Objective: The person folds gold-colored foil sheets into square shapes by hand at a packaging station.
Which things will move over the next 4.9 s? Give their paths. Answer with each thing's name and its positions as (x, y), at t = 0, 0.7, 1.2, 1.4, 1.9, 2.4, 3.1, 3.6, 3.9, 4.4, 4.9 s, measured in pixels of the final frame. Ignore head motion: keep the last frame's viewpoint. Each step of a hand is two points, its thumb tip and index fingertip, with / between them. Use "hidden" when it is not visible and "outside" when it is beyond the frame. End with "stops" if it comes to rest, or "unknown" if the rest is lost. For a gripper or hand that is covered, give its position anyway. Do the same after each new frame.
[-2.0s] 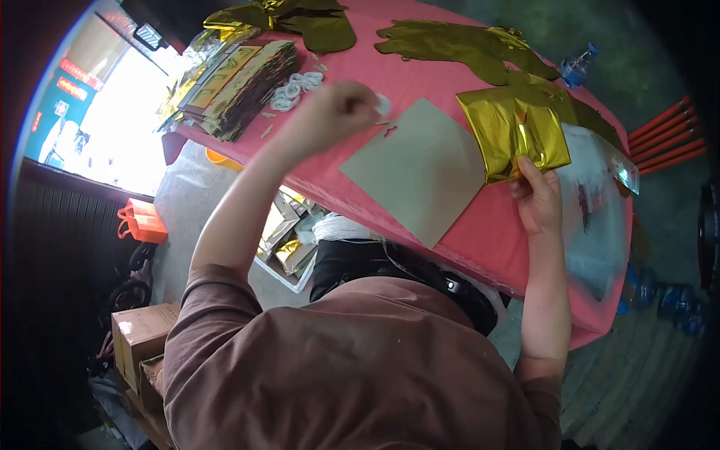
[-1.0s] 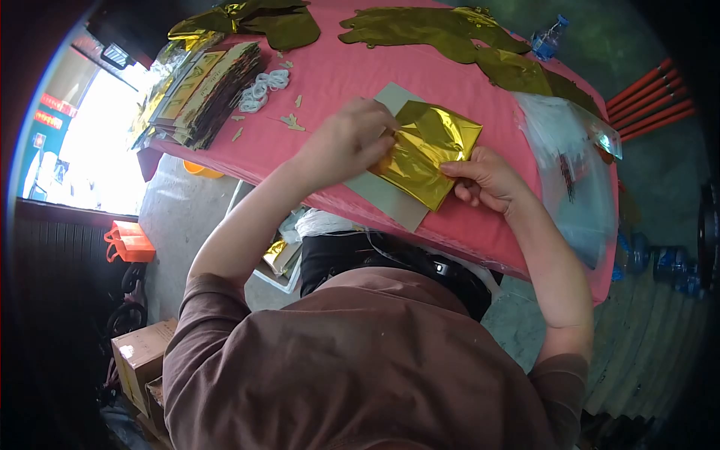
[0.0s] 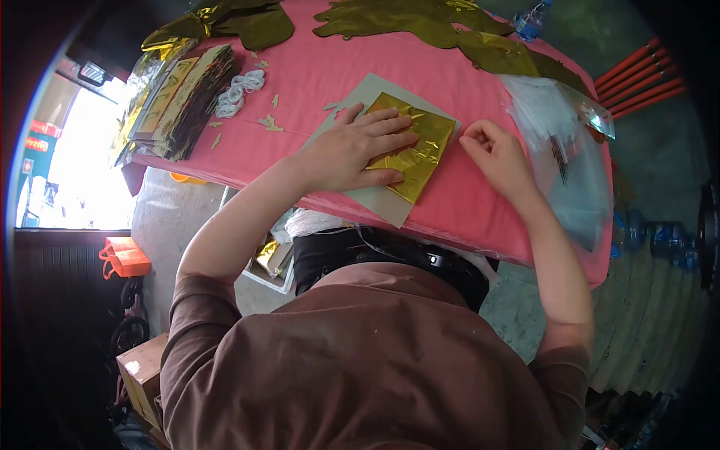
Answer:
folded gold foil sheet: (407, 144) (401, 142) (406, 144) (416, 147) (448, 162) stops
gray cardboard backing card: (382, 148) (382, 149) (387, 148) (396, 152) (437, 165) stops
clear plastic bag with warning text: hidden hidden hidden hidden hidden hidden (574, 180) (580, 176) (531, 99) (312, 97) (327, 102)
left hand: (395, 175)/(415, 135) (391, 172)/(412, 134) (397, 177)/(413, 137) (410, 179)/(426, 139) (459, 198)/(471, 152) (394, 163)/(399, 122) (535, 171)/(535, 170) (539, 154)/(538, 147) (462, 41)/(460, 36) (245, 105)/(251, 100) (351, 151)/(357, 134)
right hand: (461, 143)/(467, 144) (417, 191)/(448, 126) (449, 173)/(469, 125) (474, 157)/(482, 125) (454, 163)/(469, 125) (446, 168)/(466, 126) (449, 168)/(460, 136) (446, 169)/(460, 138) (446, 170)/(465, 128) stops

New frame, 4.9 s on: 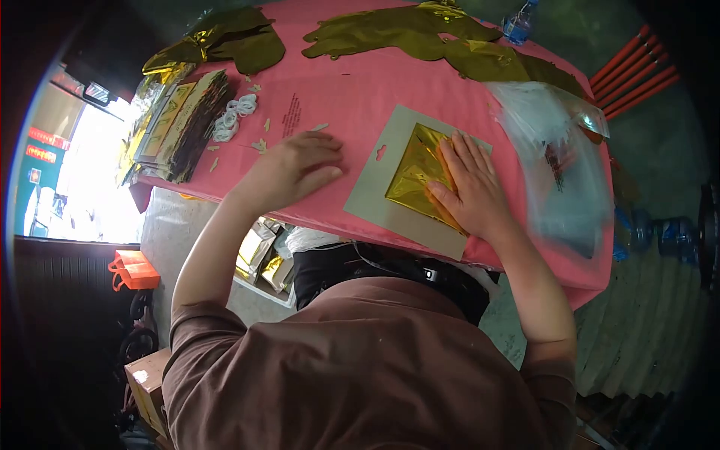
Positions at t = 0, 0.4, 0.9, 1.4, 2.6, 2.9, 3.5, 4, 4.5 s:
folded gold foil sheet: (431, 175) (431, 175) (431, 175) (431, 175) (431, 175) (431, 175) (431, 175) (431, 175) (411, 165)
gray cardboard backing card: (420, 180) (420, 180) (420, 180) (420, 180) (420, 180) (420, 180) (420, 180) (420, 180) (400, 169)
clear plastic bag with warning text: (309, 126) (304, 133) (306, 133) (297, 133) (298, 135) (308, 141) (323, 141) (331, 143) (334, 144)
left hand: (334, 172)/(339, 155) (365, 149)/(362, 137) (387, 143)/(377, 141) (350, 130)/(339, 132) (339, 128)/(334, 125) (352, 140)/(340, 136) (366, 144)/(359, 138) (372, 150)/(361, 146) (375, 151)/(364, 148)

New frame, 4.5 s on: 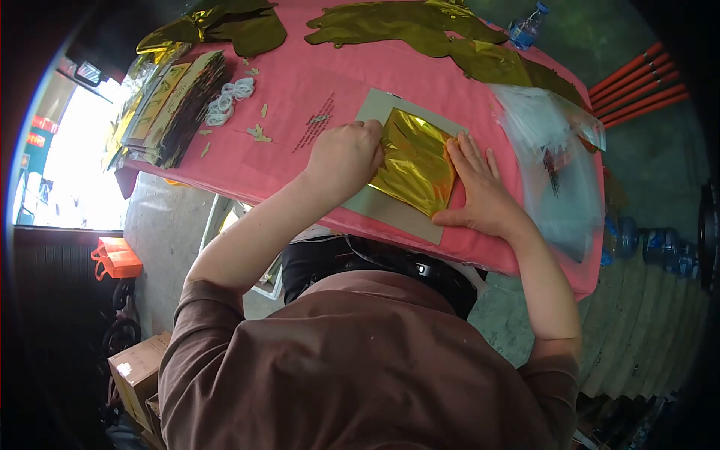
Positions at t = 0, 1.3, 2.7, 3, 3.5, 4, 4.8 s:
folded gold foil sheet: (412, 161) (397, 153) (355, 125) (355, 132) (349, 138) stops
gray cardboard backing card: (399, 164) (385, 158) (353, 128) (352, 134) (345, 139) (346, 133) (346, 133)
clear plastic bag with warning text: (336, 135) (352, 141) (355, 130) (354, 136) (347, 140) stops
left hand: (378, 144)/(366, 141) (390, 152)/(379, 144) (389, 189)/(391, 173) (377, 215)/(390, 193) (363, 228)/(375, 209) (362, 221)/(377, 201) (360, 220)/(374, 204)
right hand: (438, 217)/(454, 139) (423, 213)/(440, 136) (424, 165)/(424, 153) (407, 170)/(412, 165) (392, 176)/(398, 180) (395, 178)/(394, 164) (381, 183)/(383, 153)

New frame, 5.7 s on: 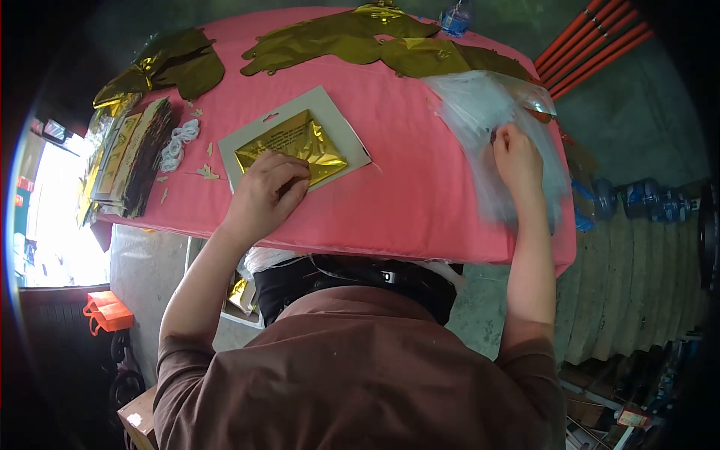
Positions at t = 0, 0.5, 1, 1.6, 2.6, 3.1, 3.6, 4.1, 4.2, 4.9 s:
gray cardboard backing card: (294, 146) (289, 148) (286, 150) (281, 153) (281, 157) (281, 159) (283, 158) stops
clear plastic bag with warning text: (295, 150) (290, 151) (286, 154) (283, 156) (280, 160) (280, 161) (282, 162) (287, 159) stops
thin clear straw: hidden hidden (386, 182) (342, 174) hidden hidden hidden hidden hidden hidden
thin adhesive liner strip: hidden hidden hidden hidden hidden hidden hidden (330, 190) (441, 178) hidden
left hand: (303, 183)/(303, 176) (301, 185)/(300, 176) (299, 179)/(296, 174) (301, 187)/(295, 180) (276, 197)/(282, 171) (274, 192)/(282, 172) (270, 191)/(282, 172) (270, 191)/(284, 172) (270, 191)/(286, 173) (280, 205)/(278, 186)
right hand: (496, 133)/(500, 139) (499, 147)/(510, 148) (407, 194)/(410, 190) (359, 171)/(370, 164) (326, 201)/(325, 192) (303, 213)/(304, 203) (310, 212)/(305, 206) (416, 197)/(426, 195) (480, 178)/(486, 180) (385, 188)/(378, 180)

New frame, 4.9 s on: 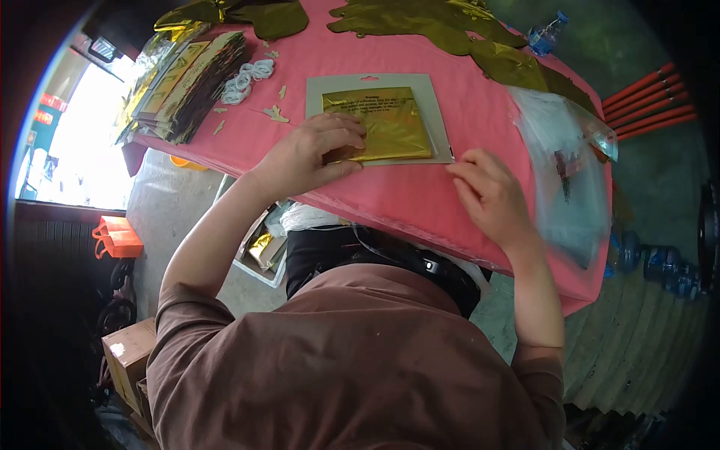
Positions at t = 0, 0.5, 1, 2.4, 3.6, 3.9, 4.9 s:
folded gold foil sheet: (376, 124) (375, 124) (375, 126) (374, 128) (349, 151) (367, 133) (426, 70)
gray cardboard backing card: (377, 120) (375, 121) (374, 122) (370, 120) (347, 145) (366, 117) (430, 59)
clear plastic bag with warning text: (377, 123) (375, 122) (374, 123) (370, 120) (347, 145) (366, 117) (430, 59)
left hand: (355, 166)/(358, 145) (352, 159)/(358, 145) (352, 170)/(361, 145) (332, 155)/(325, 148) (296, 190)/(283, 194) (300, 172)/(308, 177) (354, 84)/(359, 92)
right hand: (464, 179)/(461, 169) (427, 177)/(419, 153) (418, 185)/(421, 159) (437, 152)/(447, 151) (433, 149)/(438, 151) (436, 141)/(429, 138) (469, 117)/(469, 123)

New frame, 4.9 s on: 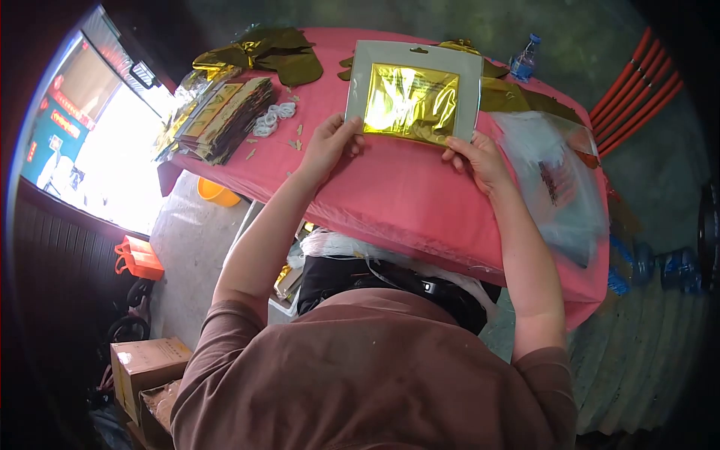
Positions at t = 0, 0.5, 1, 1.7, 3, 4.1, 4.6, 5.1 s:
folded gold foil sheet: (411, 103) (400, 110) (407, 95) (410, 117) (413, 120) (397, 107) (399, 108) (402, 112)
gray cardboard backing card: (413, 94) (403, 100) (412, 82) (414, 108) (417, 112) (399, 99) (401, 99) (404, 104)
clear plastic bag with warning text: (413, 94) (403, 100) (412, 82) (414, 108) (417, 112) (399, 99) (401, 99) (404, 104)
left hand: (356, 118)/(361, 125) (365, 125)/(360, 115) (363, 121)/(370, 120) (378, 138)/(383, 132) (382, 139)/(386, 132) (370, 132)/(374, 129) stops
right hand: (450, 138)/(451, 143) (443, 145)/(443, 149) (448, 139)/(446, 141) (461, 125)/(446, 128) (472, 123)/(456, 120) (450, 150)/(441, 142) (449, 153)/(441, 141) (453, 144)/(444, 138)

